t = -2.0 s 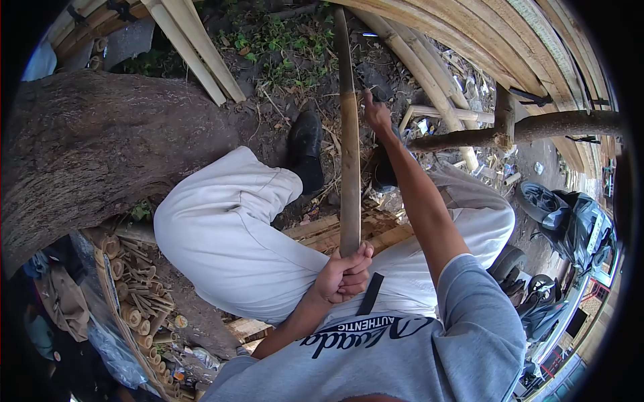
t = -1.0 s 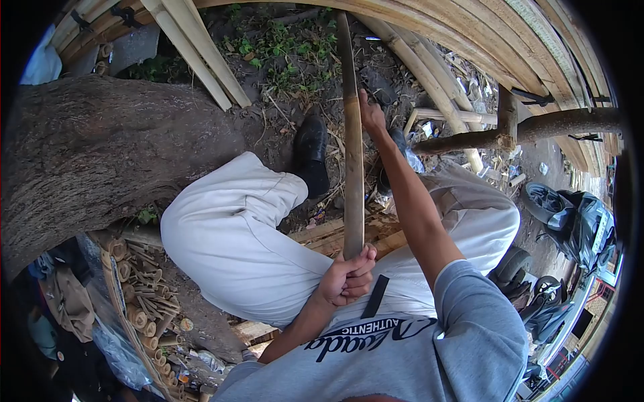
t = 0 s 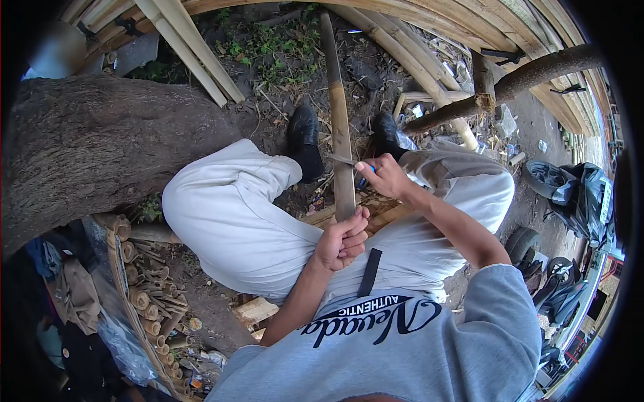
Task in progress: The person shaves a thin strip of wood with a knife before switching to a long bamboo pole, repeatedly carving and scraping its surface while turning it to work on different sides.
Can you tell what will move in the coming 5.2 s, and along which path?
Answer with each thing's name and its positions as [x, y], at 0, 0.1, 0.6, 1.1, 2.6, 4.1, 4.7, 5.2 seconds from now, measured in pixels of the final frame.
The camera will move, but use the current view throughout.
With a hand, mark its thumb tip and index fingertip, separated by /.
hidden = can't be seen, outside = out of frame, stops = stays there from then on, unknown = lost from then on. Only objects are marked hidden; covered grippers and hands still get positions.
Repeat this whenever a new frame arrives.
long split bamboo strip: [340, 126] [340, 125] [345, 123] [351, 118] [335, 129] [323, 133] [310, 132] [302, 128]
knife with blue handle: [354, 163] [353, 186] [353, 137] [357, 182] [358, 146] [351, 181] [349, 192] [339, 186]
left hand: [356, 208]/[366, 216] [359, 209]/[367, 217] [361, 206]/[371, 213] [365, 201]/[376, 204] [355, 208]/[365, 212] [343, 210]/[354, 215] [350, 229]/[359, 234] [353, 218]/[364, 223]
right hand: [357, 166]/[369, 174] [357, 181]/[372, 184] [361, 145]/[371, 157] [362, 183]/[369, 189] [361, 152]/[372, 168] [346, 186]/[362, 187] [344, 203]/[355, 197] [337, 191]/[354, 192]

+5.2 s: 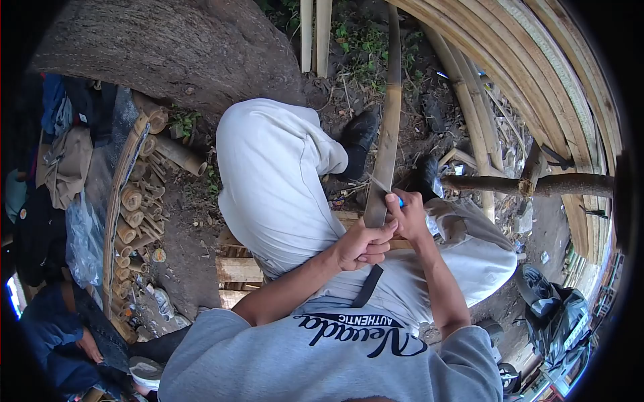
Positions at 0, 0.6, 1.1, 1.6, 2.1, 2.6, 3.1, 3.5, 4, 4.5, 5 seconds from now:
long split bamboo strip: [390, 126] [395, 133] [388, 123] [380, 110] [377, 116] [374, 109] [375, 111] [374, 112] [366, 114] [374, 110] [393, 116]
knife with blue handle: [388, 192] [395, 166] [404, 146] [378, 180] [383, 183] [381, 186] [383, 182] [382, 184] [380, 169] [384, 165] [386, 173]
left hand: [394, 223]/[399, 233] [393, 216]/[398, 225] [381, 210]/[388, 217] [367, 195]/[375, 201] [366, 202]/[375, 209] [363, 196]/[371, 200] [371, 197]/[378, 200] [370, 199]/[380, 200] [365, 196]/[374, 202] [375, 202]/[384, 208] [395, 212]/[402, 220]
right hand: [387, 194]/[395, 205] [398, 171]/[408, 183] [405, 147]/[416, 168] [379, 182]/[395, 184] [379, 186]/[394, 194] [377, 189]/[391, 176] [378, 185]/[399, 189] [377, 186]/[398, 190] [380, 166]/[394, 180] [384, 166]/[394, 183] [390, 175]/[399, 195]

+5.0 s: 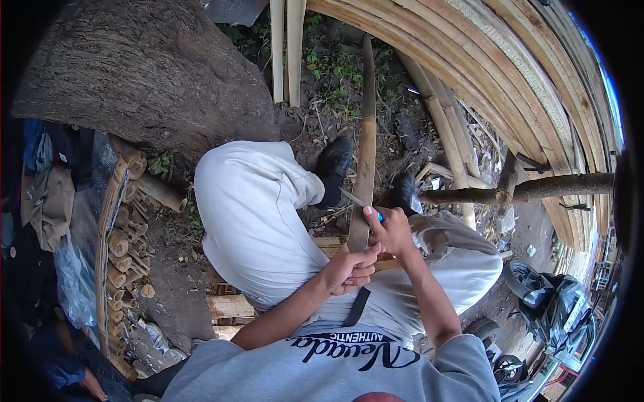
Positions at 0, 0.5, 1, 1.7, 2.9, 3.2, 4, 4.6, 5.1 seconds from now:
long split bamboo strip: [367, 151] [374, 158] [351, 145] [351, 137] [346, 126] [354, 140] [353, 141] [354, 144] [360, 148]
knife with blue handle: [363, 205] [376, 221] [371, 169] [365, 194] [357, 215] [372, 188] [368, 185] [368, 162] [370, 168]
left hand: [375, 245]/[382, 251] [377, 243]/[386, 251] [344, 234]/[351, 239] [351, 229]/[360, 231] [339, 220]/[349, 224] [358, 228]/[365, 232] [357, 227]/[367, 233] [352, 229]/[358, 243] [357, 232]/[360, 247]
right hand: [368, 208]/[378, 224] [379, 221]/[384, 240] [372, 171]/[382, 193] [362, 197]/[373, 204] [354, 220]/[367, 204] [368, 192]/[385, 197] [370, 186]/[381, 201] [370, 162]/[382, 171] [375, 173]/[383, 185]

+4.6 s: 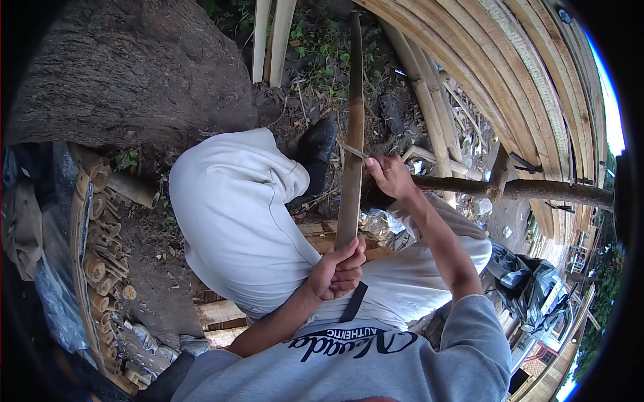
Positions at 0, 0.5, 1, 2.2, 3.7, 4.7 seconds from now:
knife with blue handle: [362, 156] [365, 163] [361, 195] [358, 196] [371, 136] [364, 202]
left hand: [352, 235]/[358, 250] [356, 239]/[360, 254] [351, 232]/[353, 250] [362, 233]/[360, 249] [362, 242]/[360, 256] [364, 238]/[363, 253]
right hand: [366, 157]/[376, 165] [371, 169]/[377, 180] [364, 200]/[377, 200] [363, 198]/[378, 193] [374, 142]/[383, 153] [369, 204]/[378, 212]

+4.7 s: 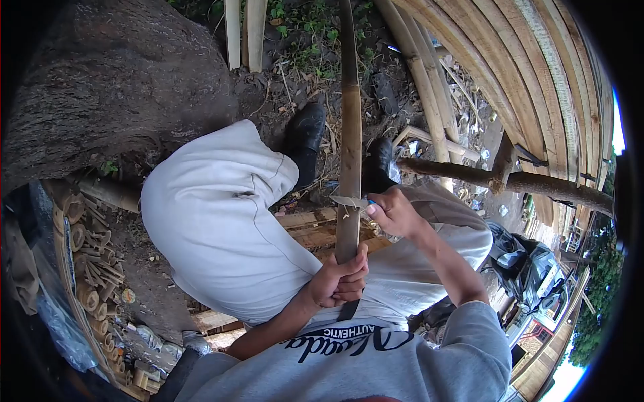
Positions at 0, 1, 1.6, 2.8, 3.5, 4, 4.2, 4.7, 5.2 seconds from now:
long split bamboo strip: [351, 136] [349, 133] [347, 134] [368, 146] [367, 156] [363, 159] [362, 155] stops
knife with blue handle: [358, 203] [361, 187] [359, 193] [366, 157] [398, 199] [372, 146] [356, 185] [365, 166] [370, 140]
left hand: [360, 250]/[359, 265] [363, 250]/[362, 262] [358, 252]/[358, 265] [349, 228]/[383, 229] [358, 167]/[370, 187] [356, 182]/[365, 205] [359, 180]/[368, 203] [357, 178]/[365, 204] [352, 181]/[369, 205]
right hand: [364, 208]/[374, 212] [366, 193]/[382, 190] [362, 195]/[376, 195] [376, 164]/[375, 185] [397, 208]/[393, 215] [377, 158]/[389, 163] [369, 185]/[377, 186] [375, 169]/[382, 173] [375, 146]/[383, 156]

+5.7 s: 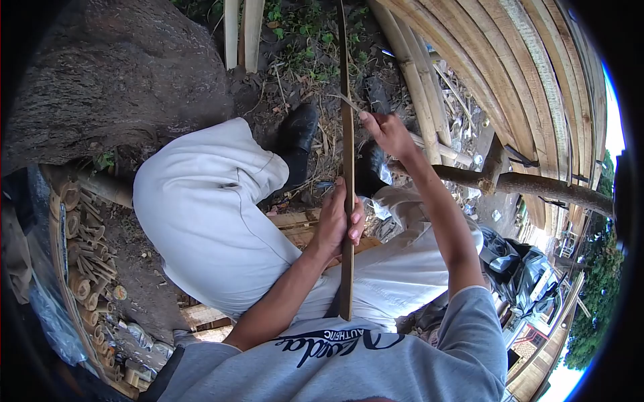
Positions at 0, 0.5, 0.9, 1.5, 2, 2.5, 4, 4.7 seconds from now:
long split bamboo strip: [348, 149] [344, 147] [345, 148] [351, 157] [350, 151] [358, 157] [362, 163] [362, 163]
knife with blue handle: [358, 110] [351, 93] [356, 121] [349, 136] [355, 119] [364, 134] [388, 145] [386, 152]
left hand: [342, 180]/[355, 198] [341, 179]/[351, 195] [337, 176]/[358, 187] [345, 187]/[362, 196] [346, 184]/[357, 196] [352, 186]/[366, 198] stops
right hand: [361, 119]/[374, 131] [355, 96]/[368, 113] [362, 124]/[374, 144] [365, 142]/[368, 145] [363, 121]/[378, 132] [371, 139]/[371, 148] [388, 154]/[401, 162] [382, 161]/[393, 171]

